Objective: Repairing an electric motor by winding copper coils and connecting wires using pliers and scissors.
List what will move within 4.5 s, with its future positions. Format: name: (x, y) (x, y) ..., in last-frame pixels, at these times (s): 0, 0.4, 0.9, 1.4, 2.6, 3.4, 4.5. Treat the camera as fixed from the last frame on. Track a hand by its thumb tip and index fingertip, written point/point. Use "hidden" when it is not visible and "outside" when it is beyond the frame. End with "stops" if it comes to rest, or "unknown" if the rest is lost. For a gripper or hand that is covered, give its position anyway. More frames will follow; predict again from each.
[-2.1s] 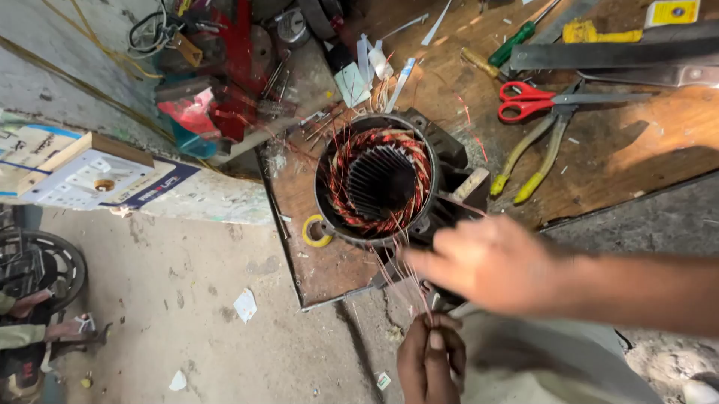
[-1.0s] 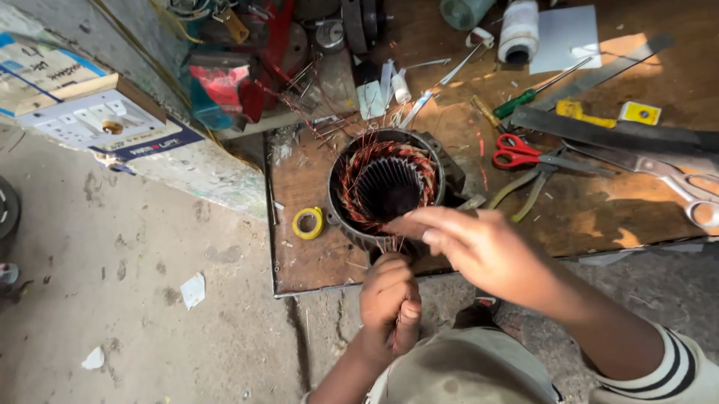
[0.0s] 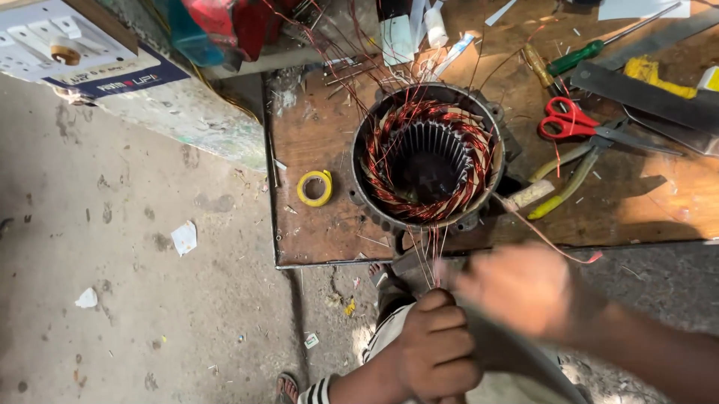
flat metal scraper blade: (433, 273) (408, 274) (407, 289) (394, 245) hidden (399, 314) (453, 263)
bunch of copper lead wires: (430, 258) (420, 264) (409, 257) (415, 262) (420, 243) (440, 249) (422, 237)
left hand: (476, 393)/(459, 368) outside/(441, 387) outside/(435, 386) outside/(449, 390) (418, 276)/(442, 284) (423, 326)/(428, 331) (427, 278)/(443, 291)
right hand: (486, 294)/(447, 258) (487, 305)/(436, 277) (482, 330)/(425, 297) (465, 259)/(419, 229) outside (459, 335)/(415, 317) (489, 271)/(488, 263)

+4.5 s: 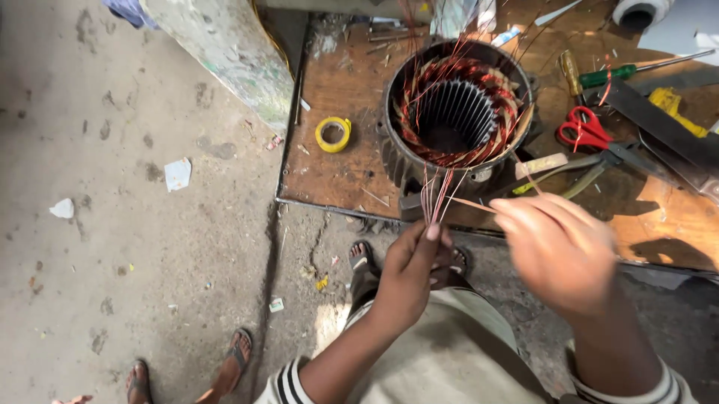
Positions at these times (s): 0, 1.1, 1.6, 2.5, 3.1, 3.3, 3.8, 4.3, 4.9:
flat metal scraper blade: (472, 204) (477, 200) (431, 251) (451, 266) (550, 285) (548, 284) (566, 257) (476, 115) hidden
bunch of copper lead wires: (436, 199) (454, 206) (454, 206) (459, 208) (443, 205) (443, 205) (433, 177) (465, 70) (445, 81)
left hand: (434, 229)/(446, 246) (430, 260)/(434, 278) (423, 252)/(432, 266) (431, 276)/(444, 281) (417, 176)/(431, 96) (427, 164)/(497, 107) (485, 135)/(470, 128) outside outside
right hand: (504, 218)/(507, 208) (504, 226)/(505, 219) (455, 275)/(445, 252) (478, 262)/(478, 255) (555, 286)/(571, 285) (551, 292)/(566, 286) (589, 273)/(605, 271) (510, 144)/(511, 96) (503, 96)/(499, 82)

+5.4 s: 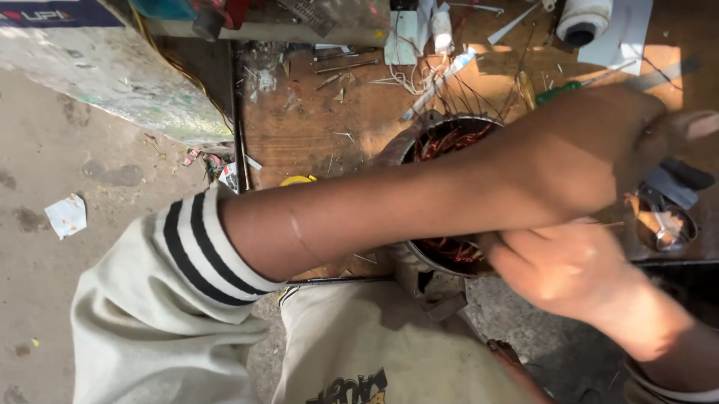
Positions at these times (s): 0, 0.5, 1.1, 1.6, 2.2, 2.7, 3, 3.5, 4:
flat metal scraper blade: hidden hidden (460, 235) (545, 250) (493, 236) (488, 236) (495, 202) (505, 287) (431, 239)
bunch of copper lead wires: (464, 227) (457, 236) (458, 229) (450, 226) (458, 225) (477, 200) (450, 221) (419, 245) (398, 261)
left hand: (679, 134)/(655, 140) (690, 103)/(651, 144) (692, 93)/(635, 137) (667, 78)/(596, 134) (685, 84)/(655, 127) (517, 245)/(528, 134) (528, 261)/(548, 127) (420, 194)/(408, 225) (430, 357)/(422, 350)
right hand: (514, 238)/(506, 228) (533, 280)/(515, 252) (525, 250)/(520, 238) (589, 266)/(581, 236) (563, 268)/(528, 233) (542, 267)/(513, 233) (549, 238)/(529, 206) (539, 292)/(541, 268) (467, 297)/(449, 243)

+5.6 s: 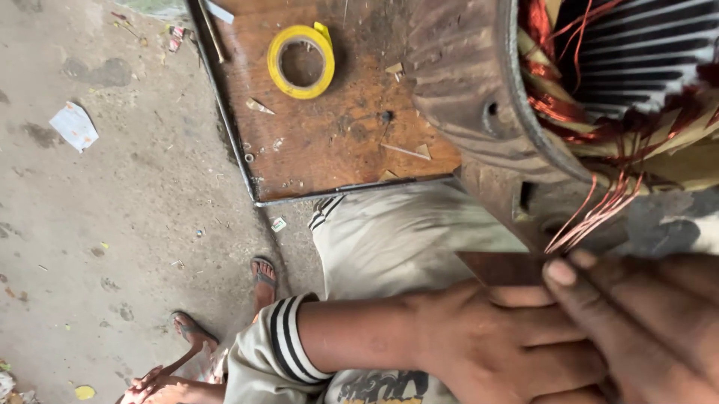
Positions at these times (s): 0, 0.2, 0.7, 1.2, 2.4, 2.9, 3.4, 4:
flat metal scraper blade: (502, 268) (544, 229) (569, 248) (490, 282) hidden outside outside outside
bunch of copper lead wires: (590, 219) (585, 222) (591, 220) (586, 229) hidden outside outside outside
left hand: (576, 395)/(586, 376) (573, 396)/(569, 381) (568, 396)/(573, 383) (543, 389)/(561, 370) unknown
right hand: (581, 273)/(583, 256) (551, 290)/(553, 267) (557, 306)/(548, 286) (544, 312)/(538, 290) outside outside outside outside

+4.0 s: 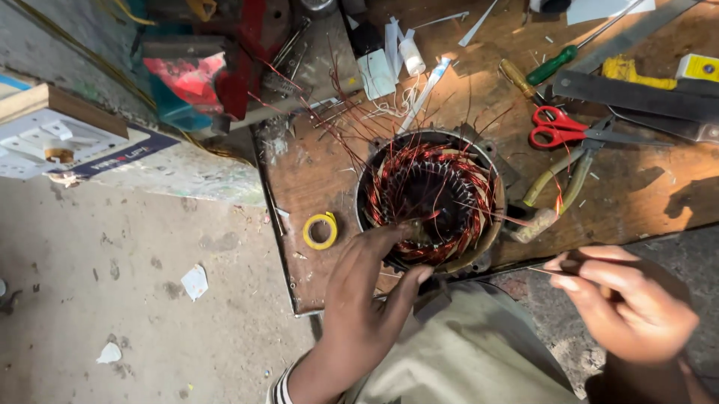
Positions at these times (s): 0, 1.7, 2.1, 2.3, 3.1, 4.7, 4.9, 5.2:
flat metal scraper blade: (548, 270) hidden (507, 298) (515, 283) hidden hidden hidden hidden
single copper lead wire: hidden (455, 353) (433, 311) (438, 290) (417, 314) hidden (386, 326) (411, 322)
left hand: (427, 276)/(402, 232) outside outside/(432, 378) (436, 403)/(456, 383) (393, 386)/(417, 397) unknown
right hand: (569, 276)/(584, 265) (518, 310)/(502, 290) (515, 303)/(493, 287) (522, 292)/(504, 275) (502, 344)/(479, 286) (431, 329)/(420, 282) (427, 340)/(410, 301) (450, 350)/(431, 309)

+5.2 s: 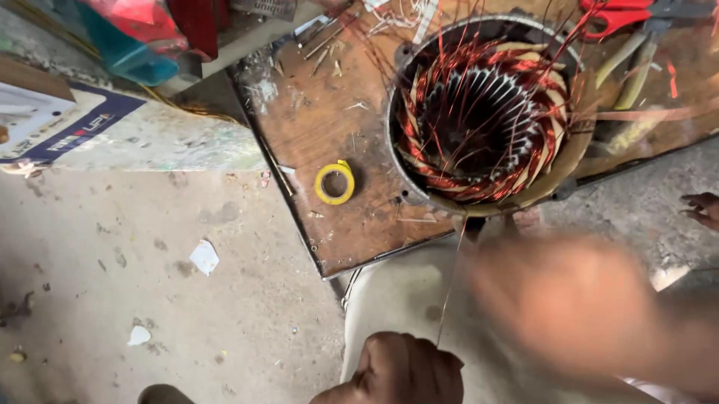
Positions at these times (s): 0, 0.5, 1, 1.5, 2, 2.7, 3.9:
single copper lead wire: (452, 281) (443, 275) (458, 284) (466, 257) (489, 252) (483, 242) (455, 247)
left hand: (421, 339)/(387, 368) (424, 352)/(390, 387) (458, 366)/(425, 372) (460, 374)/(441, 347) (396, 331)/(415, 339) (397, 328)/(407, 350) (413, 372)/(429, 359)
right hand: (504, 307)/(475, 266) (498, 314)/(468, 268) (544, 273)/(531, 233) (466, 346)/(454, 301) (471, 319)/(483, 316) (493, 324)/(506, 294) (469, 335)/(461, 298)

